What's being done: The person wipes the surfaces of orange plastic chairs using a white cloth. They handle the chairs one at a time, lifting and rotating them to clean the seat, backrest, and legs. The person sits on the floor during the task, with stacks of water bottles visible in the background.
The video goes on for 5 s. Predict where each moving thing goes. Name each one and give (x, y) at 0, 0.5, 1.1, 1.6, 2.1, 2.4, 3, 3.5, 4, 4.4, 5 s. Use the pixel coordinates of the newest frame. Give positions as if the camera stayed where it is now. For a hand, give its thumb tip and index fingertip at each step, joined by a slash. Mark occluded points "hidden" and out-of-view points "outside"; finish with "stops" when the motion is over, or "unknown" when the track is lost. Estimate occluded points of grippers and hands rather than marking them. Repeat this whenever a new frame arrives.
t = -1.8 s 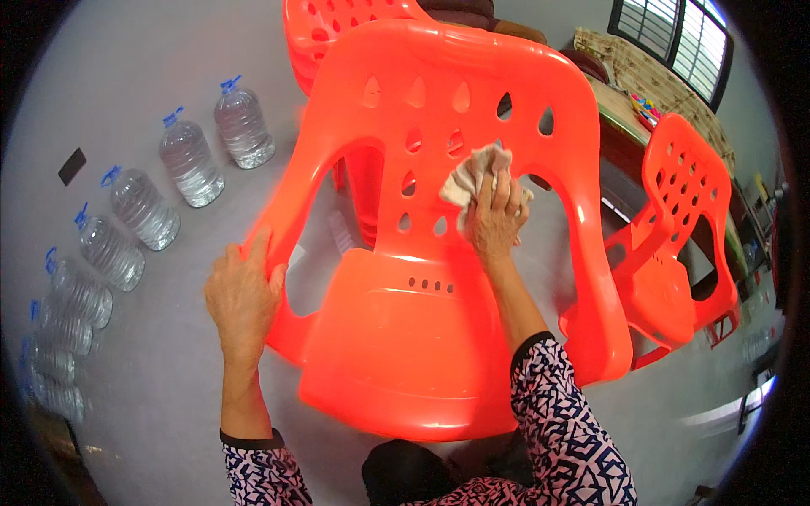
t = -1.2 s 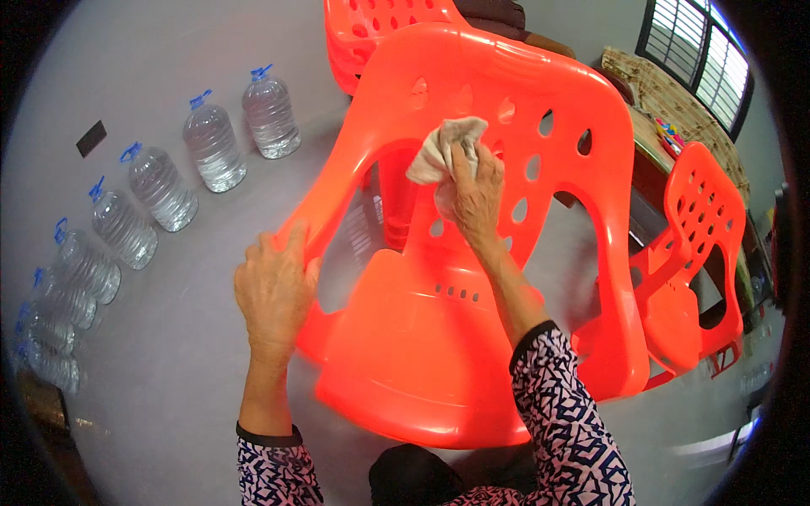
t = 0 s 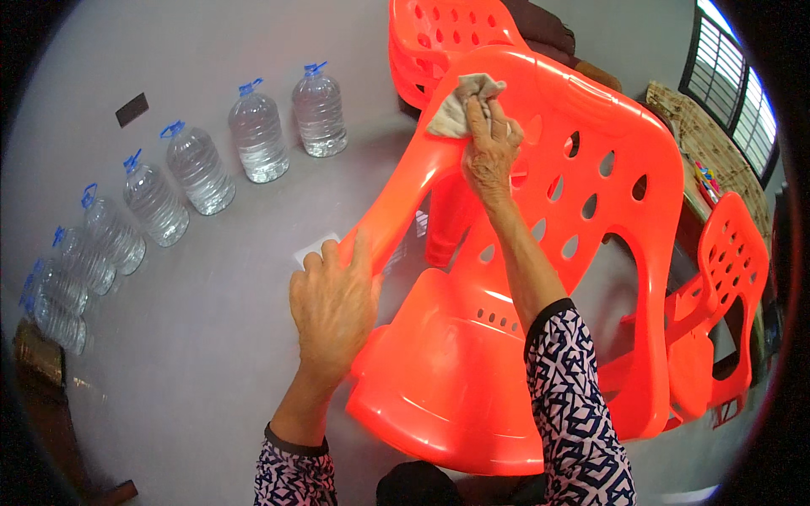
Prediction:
white cloth: (461, 106) (339, 253) (496, 118) (594, 100) (540, 94) (630, 144) (454, 84) (585, 142) (708, 137) hidden outside
orange plastic chair: (509, 278) (527, 289) (522, 285) (518, 278) (514, 273) (510, 278) (497, 271) (510, 282) (617, 243) (737, 184) (729, 369)
left hand: (373, 277)/(356, 234) (355, 232)/(297, 183) (359, 267)/(339, 230) (357, 275)/(340, 235) (349, 294)/(329, 251) (352, 303)/(321, 266) (349, 312)/(318, 270) (354, 320)/(323, 283) (341, 320)/(289, 283) outside/(563, 75) unknown
right hand: (471, 136)/(462, 104) (358, 262)/(334, 244) (512, 136)/(505, 103) (602, 116)/(611, 100) (560, 97)/(559, 89) (641, 153)/(634, 126) (485, 88)/(474, 69) (590, 140)/(583, 132) (730, 161)/(709, 133) unknown

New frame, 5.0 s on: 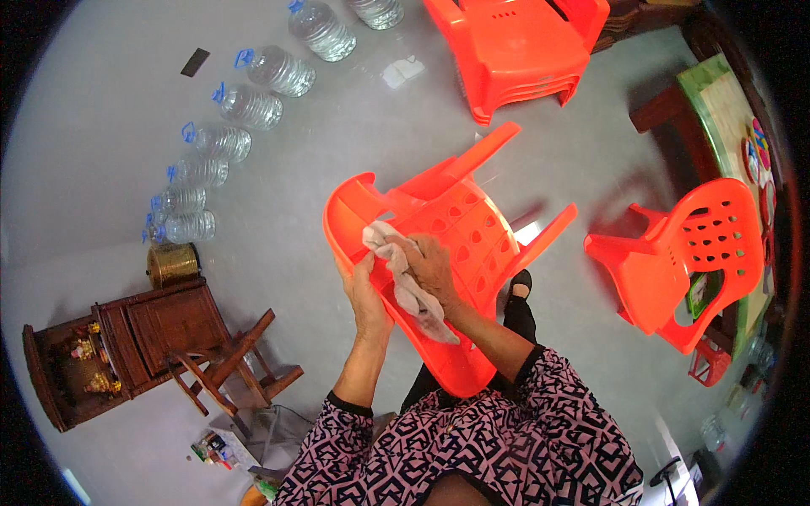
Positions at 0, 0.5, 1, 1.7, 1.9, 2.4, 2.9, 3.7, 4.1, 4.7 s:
white cloth: (405, 278) (458, 237) (401, 238) (462, 230) (494, 212) (516, 228) (452, 270) (511, 252) (476, 289) (511, 198)
orange plastic chair: (443, 259) (429, 258) (443, 256) (489, 256) (491, 252) (478, 250) (490, 243) (482, 255) (496, 252) (480, 244)
left hand: (366, 255)/(361, 236) (376, 261)/(363, 234) (387, 270)/(362, 244) (438, 256)/(417, 218) (438, 262)/(413, 218) (418, 262)/(400, 217) (433, 247)/(416, 203) (421, 243)/(404, 199) (445, 236)/(434, 196) (424, 273)/(402, 224)
right hand: (393, 267)/(387, 241) (443, 225)/(450, 205) (409, 245)/(400, 226) (455, 253)/(461, 231) (493, 218)/(501, 204) (513, 227)/(514, 225) (463, 312)/(469, 295) (507, 265)/(509, 261) (473, 316)/(481, 298) (516, 201)/(518, 197)

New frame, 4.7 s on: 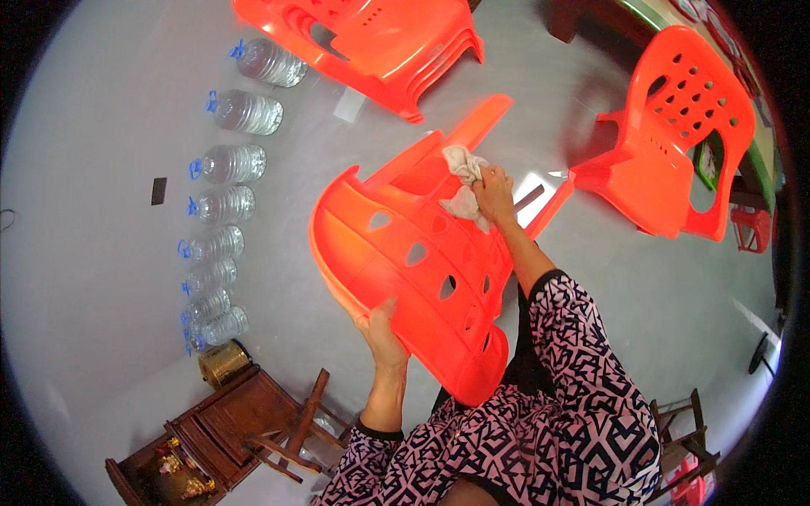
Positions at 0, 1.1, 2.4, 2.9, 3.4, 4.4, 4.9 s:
white cloth: (466, 183) (372, 188) (395, 279) (363, 178) (405, 205) (548, 307) (549, 283)
orange plastic chair: (428, 250) (419, 251) (417, 249) (425, 249) (424, 251) (448, 237) (461, 202)
left hand: (386, 300)/(356, 266) (392, 306)/(357, 270) (355, 269)/(351, 244) (384, 300)/(359, 264) (382, 297)/(353, 267) (344, 228)/(325, 207) (374, 158)/(322, 167)
right hand: (471, 184)/(471, 179) (373, 194)/(366, 183) (419, 332)/(399, 321) (379, 199)/(374, 182) (409, 231)/(397, 209) (532, 345)/(551, 312) (510, 276)/(535, 278)

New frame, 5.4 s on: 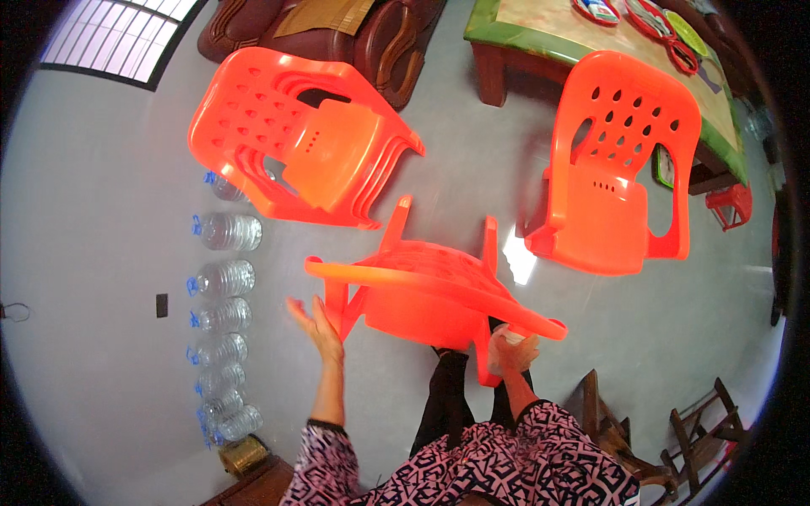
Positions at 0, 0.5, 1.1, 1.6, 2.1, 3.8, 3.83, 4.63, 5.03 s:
white cloth: (510, 336) (503, 334) (561, 411) (624, 470) (623, 454) (645, 428) (646, 426) (583, 421) (472, 314)
orange plastic chair: (428, 291) (432, 280) (525, 328) (621, 396) (592, 373) (610, 327) (609, 323) (606, 301) (629, 315)
left hand: (319, 302)/(298, 298) (352, 301)/(338, 292) (401, 318)/(393, 299) (485, 359)/(472, 330) (461, 344)/(447, 312) (487, 300)/(465, 269) (494, 301)/(472, 270) (433, 318)/(437, 300) (344, 295)/(344, 281)
right hand: (504, 331)/(531, 332) (502, 318)/(528, 316) (573, 395)/(590, 398) (644, 458)/(654, 459) (640, 447)/(652, 445) (661, 414)/(677, 413) (664, 413)/(679, 413) (602, 412)/(607, 407) (482, 305)/(492, 289)

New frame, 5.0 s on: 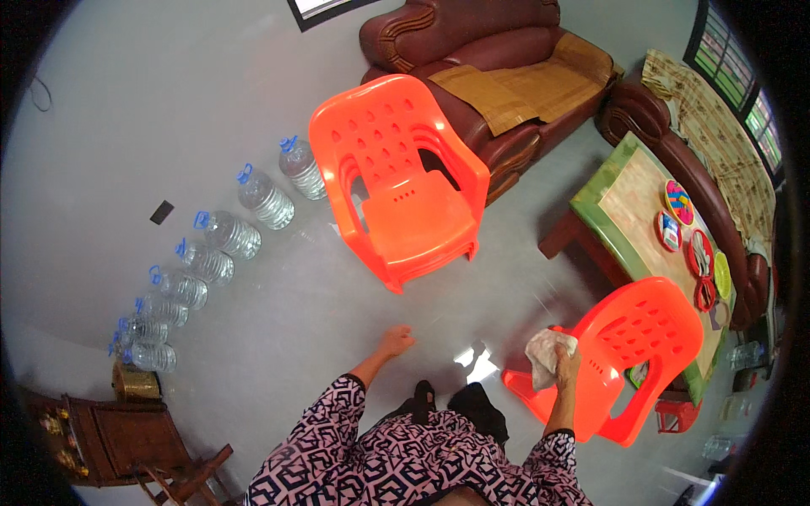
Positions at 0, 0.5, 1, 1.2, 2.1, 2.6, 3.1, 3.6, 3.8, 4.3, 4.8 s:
white cloth: (545, 355) (512, 219) (473, 194) (480, 197) (509, 170) (565, 286) (574, 282) (582, 285) (584, 293) (595, 292) (515, 314)
orange plastic chair: (397, 183) (397, 183) (388, 198) (391, 199) (384, 158) (422, 203) (451, 229) (472, 241) (467, 251) (469, 252) (478, 242)
left hand: (415, 340)/(409, 330) (346, 271)/(330, 266) (340, 253)/(325, 252) (342, 253)/(326, 254) (280, 205)/(281, 207) (287, 223)/(289, 223) (349, 242)/(343, 241) (381, 245)/(374, 246) (377, 249)/(370, 250) (365, 239)/(363, 242) (368, 238)/(365, 242)
right hand: (561, 345)/(560, 340) (517, 205)/(520, 204) (462, 190)/(475, 180) (464, 190)/(475, 189) (493, 147)/(500, 154) (562, 251)/(562, 258) (568, 262)/(568, 268) (580, 266)/(581, 273) (581, 273)/(583, 282) (594, 264)/(600, 279) (541, 252)/(537, 257)

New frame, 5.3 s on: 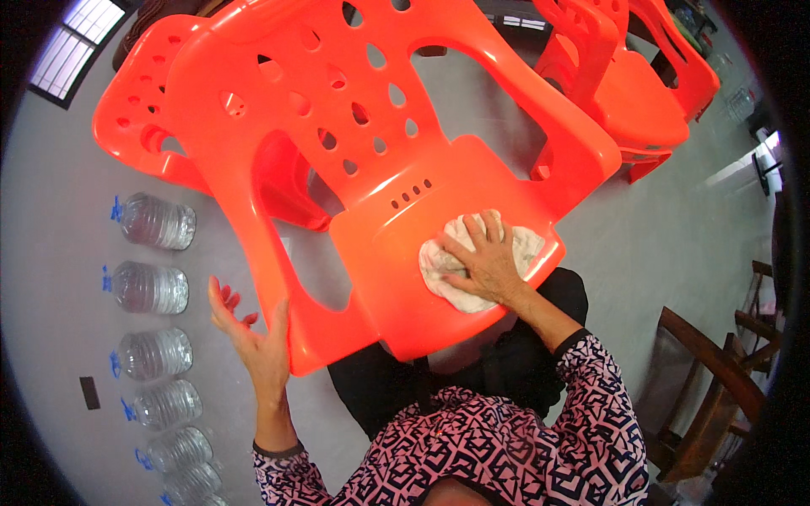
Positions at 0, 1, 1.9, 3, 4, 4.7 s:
white cloth: (471, 262) (446, 275) (503, 245) (492, 262) (522, 238) (452, 224)
left hand: (281, 301)/(250, 280) (345, 320)/(326, 341) (443, 307)/(429, 277) (447, 312)/(431, 281) (461, 306)/(447, 274) (468, 309)/(452, 280)
right hand: (448, 275)/(443, 238) (431, 278)/(417, 256) (489, 244)/(484, 214) (481, 265)/(473, 241) (518, 235)/(526, 211) (445, 222)/(443, 195)

